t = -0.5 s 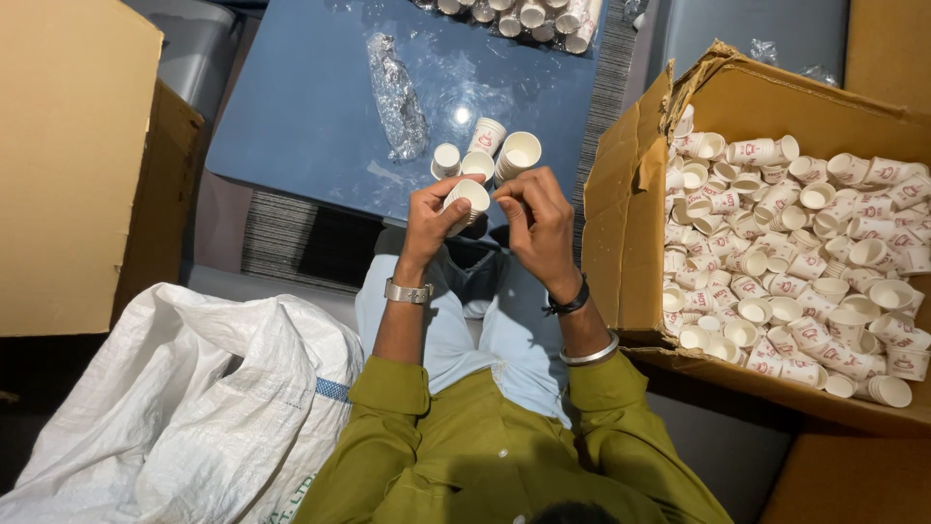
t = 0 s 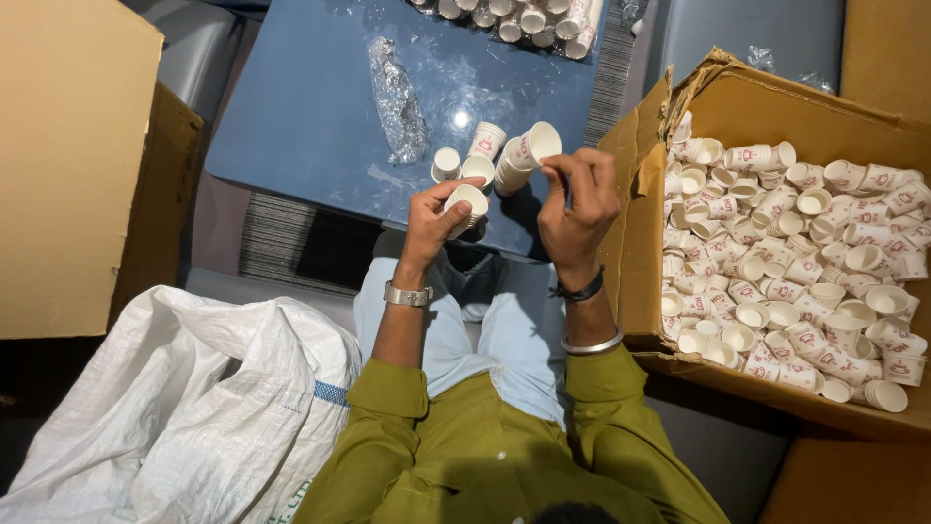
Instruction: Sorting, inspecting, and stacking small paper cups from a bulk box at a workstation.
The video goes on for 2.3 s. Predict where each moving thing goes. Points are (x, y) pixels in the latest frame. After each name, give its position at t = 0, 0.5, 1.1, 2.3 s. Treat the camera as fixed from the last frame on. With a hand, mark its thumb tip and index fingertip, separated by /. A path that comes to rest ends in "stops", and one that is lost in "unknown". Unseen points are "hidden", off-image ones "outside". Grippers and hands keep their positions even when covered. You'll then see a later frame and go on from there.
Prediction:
right hand: (545, 164)/(550, 159) (518, 185)/(519, 169) (553, 156)/(555, 152) (546, 153)/(548, 149)

